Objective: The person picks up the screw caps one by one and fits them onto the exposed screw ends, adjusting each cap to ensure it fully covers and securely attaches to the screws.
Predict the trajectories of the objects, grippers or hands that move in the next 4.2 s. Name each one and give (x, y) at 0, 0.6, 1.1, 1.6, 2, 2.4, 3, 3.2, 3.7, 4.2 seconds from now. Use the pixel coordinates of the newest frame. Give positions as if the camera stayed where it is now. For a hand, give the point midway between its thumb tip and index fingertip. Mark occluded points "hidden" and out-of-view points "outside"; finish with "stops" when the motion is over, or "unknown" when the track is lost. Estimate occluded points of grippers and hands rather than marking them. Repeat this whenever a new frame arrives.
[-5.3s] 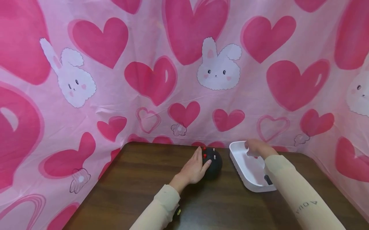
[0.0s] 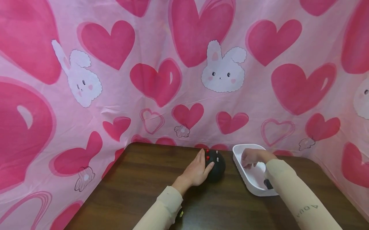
small red screw cap: hidden (241, 158) (239, 153) (233, 150) (227, 148) (223, 149) (219, 149) (218, 149) stops
right hand: (246, 169) (240, 157) (239, 153) (233, 150) (228, 149) (224, 150) (221, 150) (220, 150) (218, 151) (217, 153)

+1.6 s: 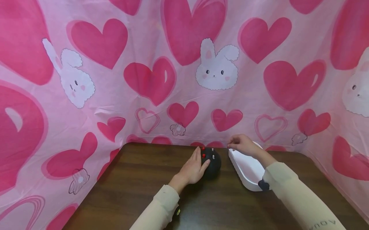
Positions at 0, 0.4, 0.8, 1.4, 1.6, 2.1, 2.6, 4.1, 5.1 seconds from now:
small red screw cap: (228, 147) (222, 145) (219, 147) (215, 147) stops
right hand: (228, 147) (223, 146) (220, 147) (216, 148) (215, 148) (213, 149) (212, 150) (227, 152) (239, 153)

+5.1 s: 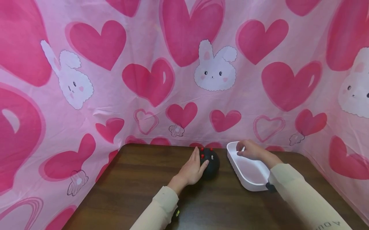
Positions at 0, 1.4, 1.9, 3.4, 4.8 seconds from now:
right hand: (238, 153) (247, 154) (247, 158) (247, 160) (243, 167)

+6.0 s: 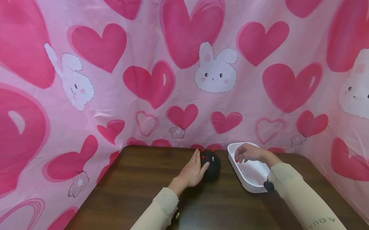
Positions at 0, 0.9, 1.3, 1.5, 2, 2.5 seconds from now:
small red screw cap: (237, 161) (229, 154) (223, 151) (220, 151) (216, 156) hidden
right hand: (237, 161) (228, 154) (224, 152) (222, 153) (217, 156) unknown

